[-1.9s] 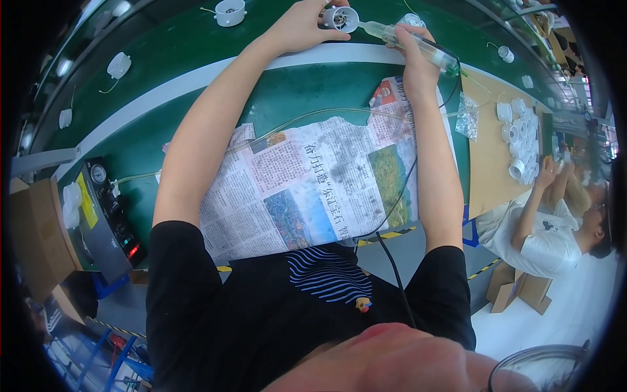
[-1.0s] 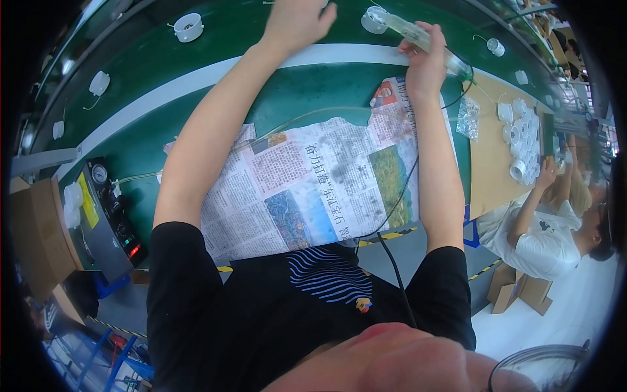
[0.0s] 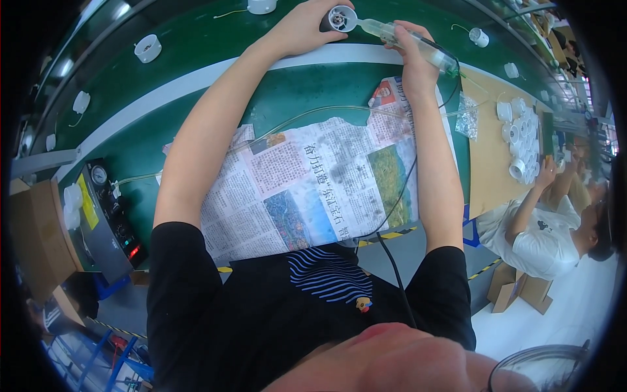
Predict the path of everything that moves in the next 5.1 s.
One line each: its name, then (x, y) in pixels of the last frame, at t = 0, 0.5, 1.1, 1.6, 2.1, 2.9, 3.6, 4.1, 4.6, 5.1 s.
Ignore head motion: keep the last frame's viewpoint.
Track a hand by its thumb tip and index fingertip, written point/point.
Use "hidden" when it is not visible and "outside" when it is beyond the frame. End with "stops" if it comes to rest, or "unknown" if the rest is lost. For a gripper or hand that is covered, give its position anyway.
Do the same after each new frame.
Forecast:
clear glue syringe with hose: (406, 40) (404, 41) (408, 38) (413, 41) (414, 41) (429, 26) (427, 33) (426, 31) (403, 37) (403, 38)
white round socket housing with wire: (341, 19) (335, 11) outside outside stops
white round socket housing with wire: (478, 36) (478, 36) (478, 36) (478, 36) (478, 36) (478, 36) (478, 36) (345, 6) (339, 18) (340, 18)
right hand: (402, 31)/(397, 24) (393, 32)/(395, 27) (406, 29)/(401, 24) (416, 29)/(408, 26) (418, 27)/(406, 25) (450, 25)/(416, 10) (440, 25)/(410, 16) (444, 27)/(414, 18) (404, 30)/(391, 20) (395, 33)/(393, 25)

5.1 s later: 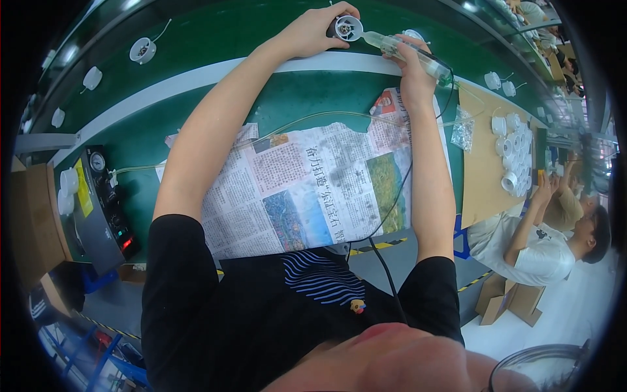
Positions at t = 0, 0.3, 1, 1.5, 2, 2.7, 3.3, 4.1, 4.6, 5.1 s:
clear glue syringe with hose: (405, 51) (405, 53) (429, 56) (424, 53) (421, 53) (408, 53) (425, 52) (417, 53) (418, 54) (413, 51)
white round socket housing with wire: (348, 28) (347, 29) (158, 42) stops
white round socket housing with wire: (411, 38) (411, 38) (411, 38) (359, 30) (358, 19) (354, 27) (326, 5) (99, 90) stops
white round socket housing with wire: (493, 80) (493, 80) (493, 80) (493, 80) (493, 80) (493, 80) (425, 49) (359, 34) (343, 27) (350, 26)
left hand: (346, 44)/(354, 17) (346, 45)/(354, 17) (350, 44)/(363, 31) (352, 42)/(369, 22) (352, 32)/(359, 5) (347, 42)/(356, 17) (332, 15)/outside (353, 44)/(368, 20) (347, 43)/(356, 19) (345, 41)/(355, 14)
right hand: (397, 46)/(396, 38) (399, 45)/(397, 39) (445, 55)/(423, 37) (438, 51)/(417, 37) (432, 48)/(412, 35) (402, 43)/(398, 38) (433, 45)/(422, 38) (443, 46)/(401, 33) (440, 47)/(403, 35) (421, 42)/(407, 34)

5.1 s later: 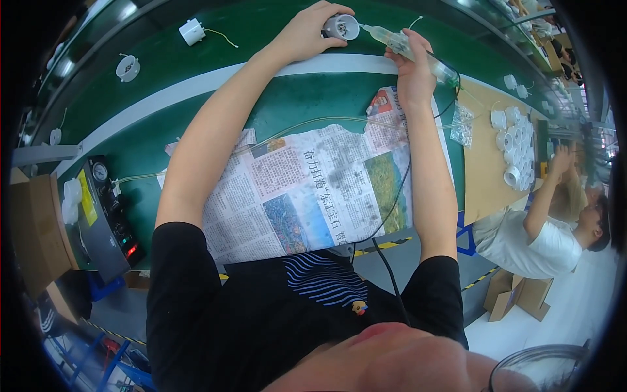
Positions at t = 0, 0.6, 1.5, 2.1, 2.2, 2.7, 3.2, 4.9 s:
clear glue syringe with hose: (409, 49) (401, 51) (407, 53) (395, 39) (403, 54) (406, 51) hidden hidden
white round socket housing with wire: (343, 27) (343, 28) (344, 27) (224, 16) (158, 67) (91, 238) (84, 244) (84, 244)
left hand: (341, 42)/(349, 14) (339, 43)/(347, 17) (341, 43)/(351, 17) (227, 34)/outside (156, 94)/(132, 64) (100, 243)/(80, 251) outside (157, 154)/(176, 117)
right hand: (416, 39)/(402, 32) (388, 43)/(390, 36) (400, 42)/(399, 37) (404, 31)/(397, 27) (401, 35)/(394, 30) (396, 43)/(392, 30) (394, 33)/(389, 36) (387, 32)/(382, 33)

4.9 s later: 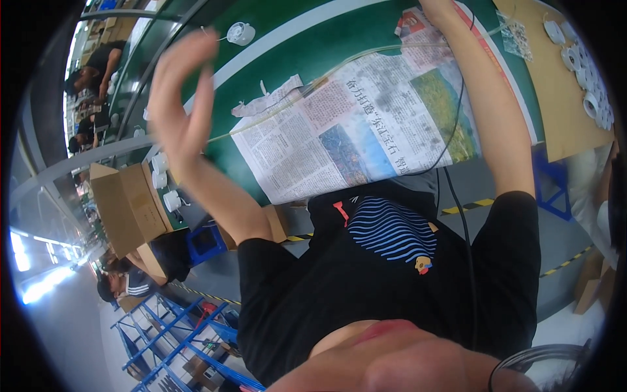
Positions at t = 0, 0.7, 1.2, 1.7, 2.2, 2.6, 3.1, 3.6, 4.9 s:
clear glue syringe with hose: hidden outside (383, 2) (379, 2) outside outside outside stops
white round socket housing with wire: (240, 33) (315, 23) (319, 24) (319, 23) hidden hidden hidden hidden hidden
white round socket housing with wire: hidden hidden hidden hidden hidden (283, 15) (316, 19) (311, 20) hidden
left hand: (203, 100)/(205, 71) (317, 35)/(305, 2) (321, 42)/(310, 10) (320, 42)/(309, 8) (264, 21)/(239, 1) (287, 21)/outside (311, 35)/(299, 6) (310, 35)/(298, 5) (292, 25)/outside
right hand: outside outside outside (364, 3)/outside outside outside outside outside outside

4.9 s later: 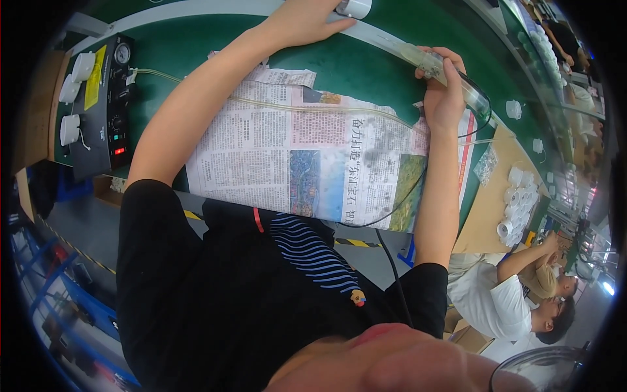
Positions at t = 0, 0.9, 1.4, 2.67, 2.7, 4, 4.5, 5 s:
clear glue syringe with hose: (438, 70) (436, 72) (435, 68) (480, 75) (485, 76) (486, 83) (477, 81) (478, 84)
white round socket housing with wire: (355, 7) (367, 34) hidden outside stops
white round socket housing with wire: (513, 109) (513, 109) (513, 109) (513, 109) (513, 109) (470, 44) (460, 44) (454, 39)
left hand: (344, 21)/outside (348, 45)/(375, 20) (332, 2)/outside (386, 38)/(396, 31) (398, 45)/(408, 39) (448, 43)/(456, 28) (435, 43)/(453, 28) (431, 39)/(450, 30)
right hand: (447, 62)/(435, 49) (425, 66)/(425, 51) (438, 63)/(434, 50) (497, 79)/(486, 62) (502, 85)/(492, 68) (498, 84)/(490, 71) (475, 69)/(477, 64) (473, 70)/(477, 66)

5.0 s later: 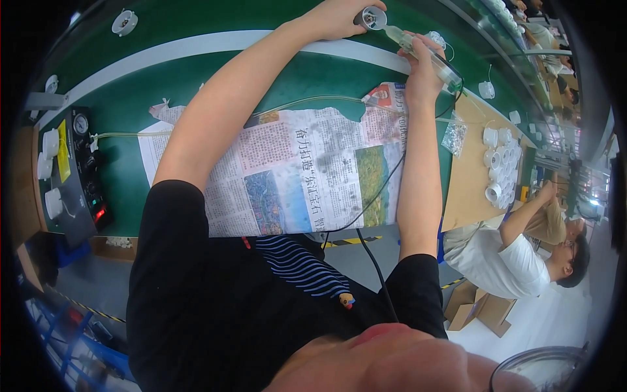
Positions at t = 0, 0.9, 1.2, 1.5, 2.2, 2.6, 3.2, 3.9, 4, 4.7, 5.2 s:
clear glue syringe with hose: (423, 55) (432, 54) (438, 57) (434, 57) (423, 54) (424, 54) (426, 55) (435, 56) (441, 57) (441, 57) (433, 53)
white round socket housing with wire: (372, 18) hidden hidden hidden hidden hidden hidden outside stops
white round socket housing with wire: (434, 41) (434, 41) (434, 41) (373, 13) (374, 20) (374, 20) (375, 19) (350, 11) (346, 10) (319, 5) (319, 5)
white round socket housing with wire: (486, 89) (486, 89) (486, 89) (486, 89) (486, 89) (486, 89) (486, 89) (486, 89) (486, 89) (392, 25) (384, 12)
left hand: (363, 25)/(380, 9) (348, 2)/outside (373, 34)/(395, 9) (366, 23)/outside (372, 27)/(381, 10) (373, 28)/(380, 10) (372, 29)/(380, 10) (365, 7)/outside (378, 15)/(397, 3) (379, 29)/(397, 20) (377, 21)/outside
right hand: (414, 42)/(417, 37) (439, 47)/(434, 41) (457, 56)/(438, 44) (448, 51)/(431, 41) (420, 41)/(417, 36) (418, 41)/(418, 37) (417, 41)/(418, 37) (444, 50)/(438, 43) (454, 56)/(446, 49) (454, 54)/(444, 47) (433, 46)/(432, 36)

